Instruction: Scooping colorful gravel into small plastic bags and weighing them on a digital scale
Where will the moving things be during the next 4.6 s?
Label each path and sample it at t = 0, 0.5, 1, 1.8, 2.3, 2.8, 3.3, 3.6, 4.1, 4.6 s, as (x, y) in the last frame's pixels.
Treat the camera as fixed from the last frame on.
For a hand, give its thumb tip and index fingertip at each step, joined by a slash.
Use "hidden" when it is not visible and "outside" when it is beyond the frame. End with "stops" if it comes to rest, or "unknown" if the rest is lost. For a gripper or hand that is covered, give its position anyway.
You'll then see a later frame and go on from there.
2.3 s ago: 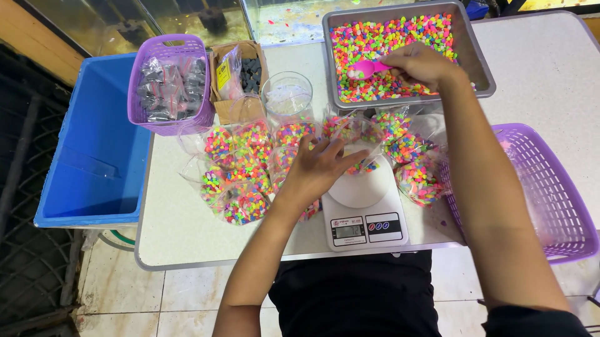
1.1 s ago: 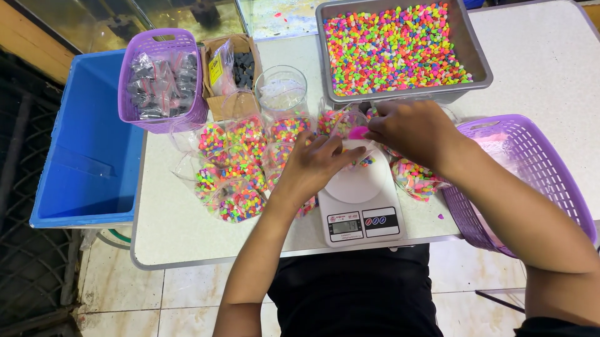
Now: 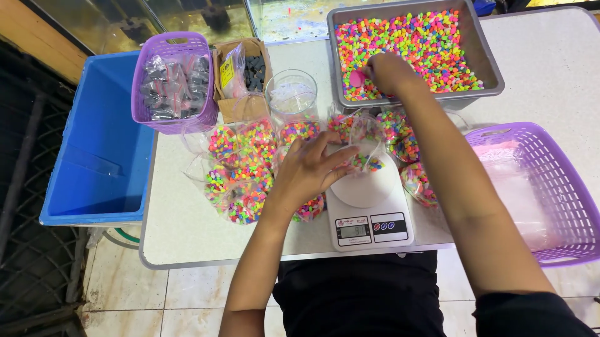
pink plastic scoop: (358, 78) (356, 80) (359, 88) (360, 87) (369, 73) (380, 115) (371, 135) (393, 92) (421, 61) (391, 63)
left hand: (351, 168)/(356, 150) (336, 164)/(345, 154) (161, 155)/(159, 146) (167, 160)/(165, 157) (170, 161)/(169, 155) (171, 160)/(170, 154) stops
right hand: (361, 68)/(368, 77) (361, 78)/(361, 83) (369, 83)/(374, 93) (363, 77)/(368, 90) (379, 64)/(382, 78) (397, 99)/(397, 113) (384, 134)/(394, 133) (410, 90)/(420, 94) (431, 54)/(437, 67) (396, 71)/(392, 70)

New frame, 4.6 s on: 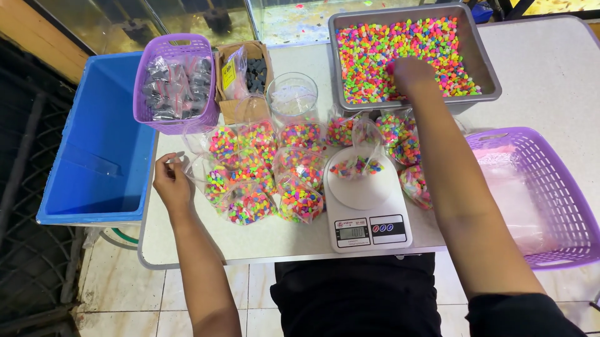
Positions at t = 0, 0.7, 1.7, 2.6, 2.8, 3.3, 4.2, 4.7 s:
pink plastic scoop: (392, 67) (377, 86) (362, 90) (392, 78) (385, 113) (371, 132) (394, 40) (361, 58)
left hand: (175, 160)/(175, 156) (187, 163)/(189, 160) (194, 166)/(193, 162) (193, 169)/(194, 160) (194, 168)/(195, 160) (197, 165)/(195, 162) (195, 169)/(196, 161) (194, 170)/(196, 162)
right hand: (396, 75)/(393, 74) (393, 84)/(388, 91) (369, 84)/(373, 97) (405, 66)/(420, 85) (398, 98)/(431, 107) (387, 129)/(384, 123) (397, 40)/(407, 47) (367, 68)/(372, 75)

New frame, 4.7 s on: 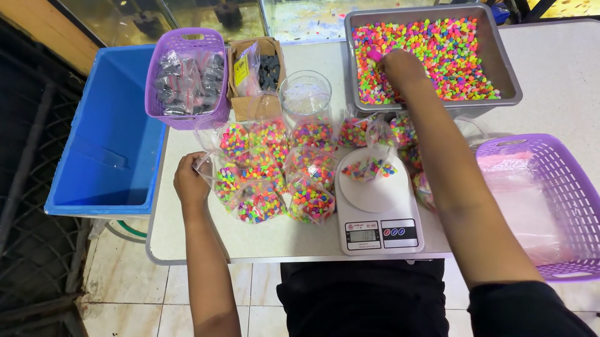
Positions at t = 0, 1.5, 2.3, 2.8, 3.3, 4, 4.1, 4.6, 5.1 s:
pink plastic scoop: (376, 56) (390, 69) (387, 73) (392, 67) (399, 85) (385, 143) (385, 147) (390, 150) (405, 86)
right hand: (382, 67)/(386, 74) (402, 66)/(407, 85) (397, 67)/(402, 88) (406, 64)/(406, 80) (410, 74)/(434, 92) (402, 130)/(405, 141) (395, 135)/(400, 142) (404, 140)/(405, 141) (423, 73)/(442, 86)

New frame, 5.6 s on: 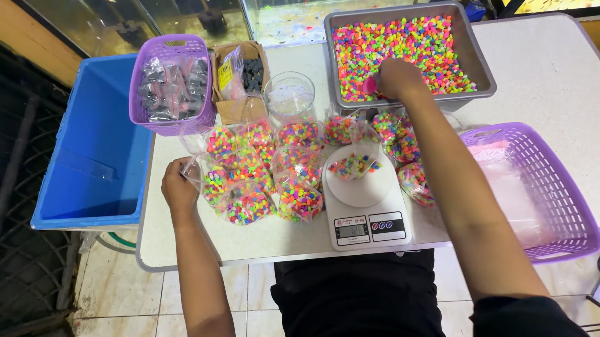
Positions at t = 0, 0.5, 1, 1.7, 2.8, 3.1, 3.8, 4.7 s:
pink plastic scoop: (372, 84) (357, 80) (361, 72) (385, 91) (378, 116) (382, 78) (356, 89) (356, 93)
right hand: (375, 77)/(385, 82) (360, 72)/(375, 85) (372, 67)/(367, 75) (395, 75)/(420, 90) (385, 114)/(396, 113) (394, 69)/(405, 79) (359, 80)/(366, 88) (359, 84)/(378, 93)

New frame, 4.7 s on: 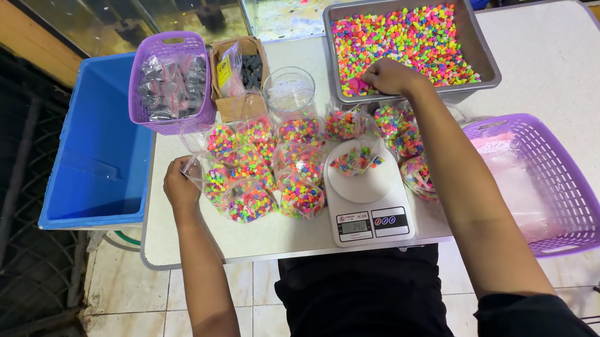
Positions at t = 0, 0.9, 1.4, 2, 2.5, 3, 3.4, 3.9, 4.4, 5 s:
pink plastic scoop: (357, 85) (365, 58) (381, 56) (387, 128) (380, 137) (388, 100) (399, 76) (374, 72) (372, 81) (386, 54)
left hand: (192, 167)/(192, 160) (194, 165)/(192, 159) (194, 167)/(194, 160) (194, 167)/(194, 159) (195, 165)/(194, 161) (194, 166)/(195, 159) (194, 168)/(194, 159) (193, 167)/(194, 160) (193, 169)/(194, 161) (176, 159)/(178, 156)
right hand: (360, 76)/(380, 85) (380, 54)/(381, 65) (395, 47)/(423, 60) (406, 119)/(427, 136) (394, 147)/(401, 145) (400, 95)/(414, 107) (406, 65)/(412, 71) (378, 70)/(383, 80) (376, 72)/(382, 90) (400, 46)/(408, 59)

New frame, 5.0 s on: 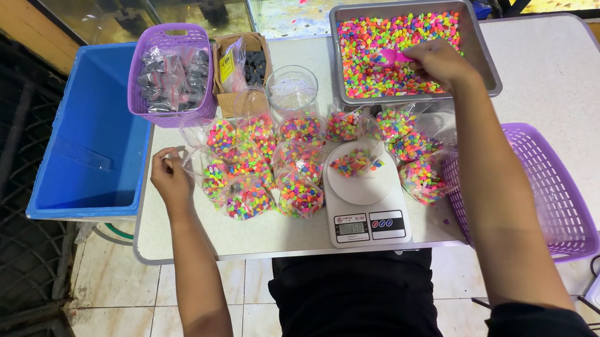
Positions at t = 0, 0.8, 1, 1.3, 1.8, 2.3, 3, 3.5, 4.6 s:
pink plastic scoop: (389, 58) (399, 95) (398, 115) (400, 124) (395, 133) (367, 138) (357, 152) (365, 156) (393, 145)
left hand: (173, 153)/(175, 150) (332, 154)/(340, 154) (348, 152)/(372, 150) (351, 147)/(367, 151) (348, 147)/(355, 152) (344, 146)/(349, 150) (346, 147)/(349, 150) (339, 149)/(350, 155) (335, 151)/(358, 153)
right hand: (404, 51)/(411, 64) (427, 88)/(425, 103) (424, 107)/(424, 125) (423, 115)/(425, 133) (417, 124)/(414, 146) (388, 131)/(386, 142) (371, 158)/(369, 156) (375, 145)/(379, 154) (405, 131)/(433, 148)

